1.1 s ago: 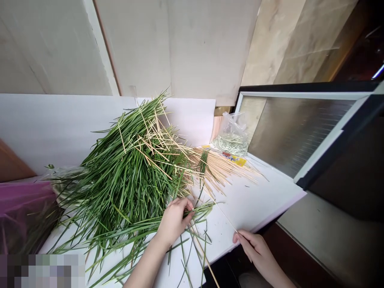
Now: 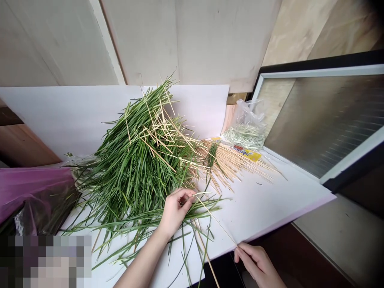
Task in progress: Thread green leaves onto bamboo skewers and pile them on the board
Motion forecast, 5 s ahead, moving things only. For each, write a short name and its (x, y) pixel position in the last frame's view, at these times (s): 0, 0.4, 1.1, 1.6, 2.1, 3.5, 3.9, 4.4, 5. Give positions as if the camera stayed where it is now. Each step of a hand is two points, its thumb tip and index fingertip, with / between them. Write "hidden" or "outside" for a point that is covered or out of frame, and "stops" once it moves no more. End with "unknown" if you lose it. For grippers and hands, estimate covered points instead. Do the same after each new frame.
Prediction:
green chive leaf: (176, 208) (177, 208) (179, 211) (178, 209) (178, 211) (178, 217) stops
left hand: (194, 197)/(197, 196) (197, 198)/(199, 196) (197, 201)/(195, 205) (195, 194)/(199, 203) (196, 197)/(204, 192) (198, 195)/(198, 195) (198, 196)/(198, 196) (199, 197)/(198, 198) (200, 198)/(199, 202)

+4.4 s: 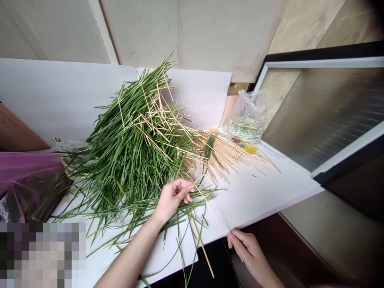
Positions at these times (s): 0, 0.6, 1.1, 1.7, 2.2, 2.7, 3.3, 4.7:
bamboo skewer: (215, 212) (215, 213) (215, 213) (217, 214) (217, 213) (219, 219) (220, 213) (220, 212)
green chive leaf: (173, 206) (174, 207) (174, 207) (178, 217) (177, 216) (174, 215) (182, 211) (182, 216)
green chive leaf: hidden hidden hidden hidden (172, 203) (169, 203) (181, 197) (184, 200)
left hand: (195, 186)/(194, 188) (196, 188)/(194, 192) (198, 190)/(196, 194) (208, 206)/(209, 208) (190, 200)/(190, 199) (190, 196)/(189, 191) (206, 180)/(207, 177) (208, 185)/(206, 186)
right hand: (230, 233)/(234, 252) (229, 233)/(233, 252) (230, 233)/(233, 251) (230, 232)/(231, 250) (230, 232)/(235, 252) (233, 240)/(237, 260) (235, 233)/(232, 253) (236, 235)/(235, 254)

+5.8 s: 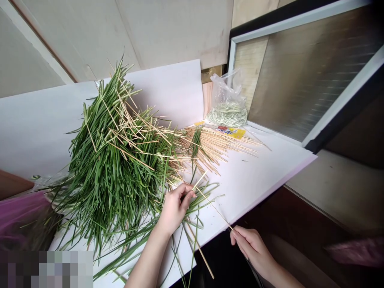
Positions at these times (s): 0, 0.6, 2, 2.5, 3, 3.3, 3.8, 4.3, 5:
green chive leaf: (172, 211) (179, 217) (178, 226) (179, 223) (179, 223) (179, 223) (180, 224) (180, 224) hidden
left hand: (194, 191)/(194, 197) (198, 195)/(202, 199) (198, 197)/(192, 199) (188, 187)/(189, 186) (191, 190)/(190, 186) (193, 190)/(192, 186) (192, 190)/(192, 189) (193, 191)/(192, 190) (200, 198)/(200, 200)

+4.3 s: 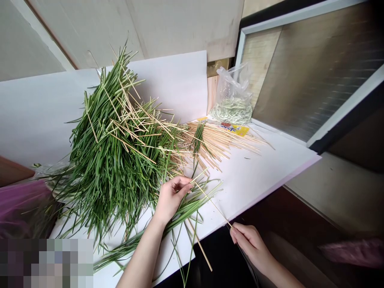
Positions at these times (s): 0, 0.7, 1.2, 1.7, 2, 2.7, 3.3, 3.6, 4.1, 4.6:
green chive leaf: (169, 206) (175, 211) (180, 215) hidden hidden hidden hidden hidden hidden hidden
left hand: (195, 185)/(193, 184) (202, 192)/(200, 195) (196, 193)/(196, 194) (190, 184)/(189, 185) (192, 185)/(193, 182) (193, 185)/(192, 185) (193, 185)/(192, 187) (192, 185)/(191, 188) (193, 184)/(193, 182) (194, 186)/(196, 189)

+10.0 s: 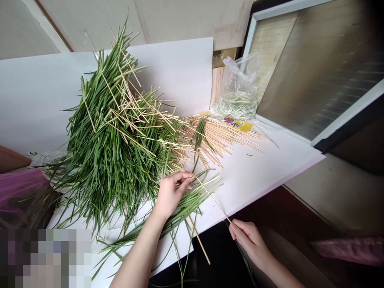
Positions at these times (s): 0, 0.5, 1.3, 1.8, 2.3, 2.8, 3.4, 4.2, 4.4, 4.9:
bamboo skewer: (216, 202) (216, 202) (216, 203) (217, 203) (217, 203) (217, 203) (218, 207) (216, 211) (216, 210) (215, 206)
green chive leaf: (169, 200) (170, 200) (170, 200) (170, 200) (170, 200) (170, 201) (176, 209) (179, 213) hidden hidden
left hand: (193, 178)/(195, 178) (193, 178)/(196, 179) (195, 178)/(195, 178) (195, 178)/(195, 178) (194, 178)/(195, 179) (195, 179)/(196, 180) (196, 182)/(201, 187) (192, 190)/(195, 191) (192, 189)/(196, 185) (192, 180)/(192, 174)

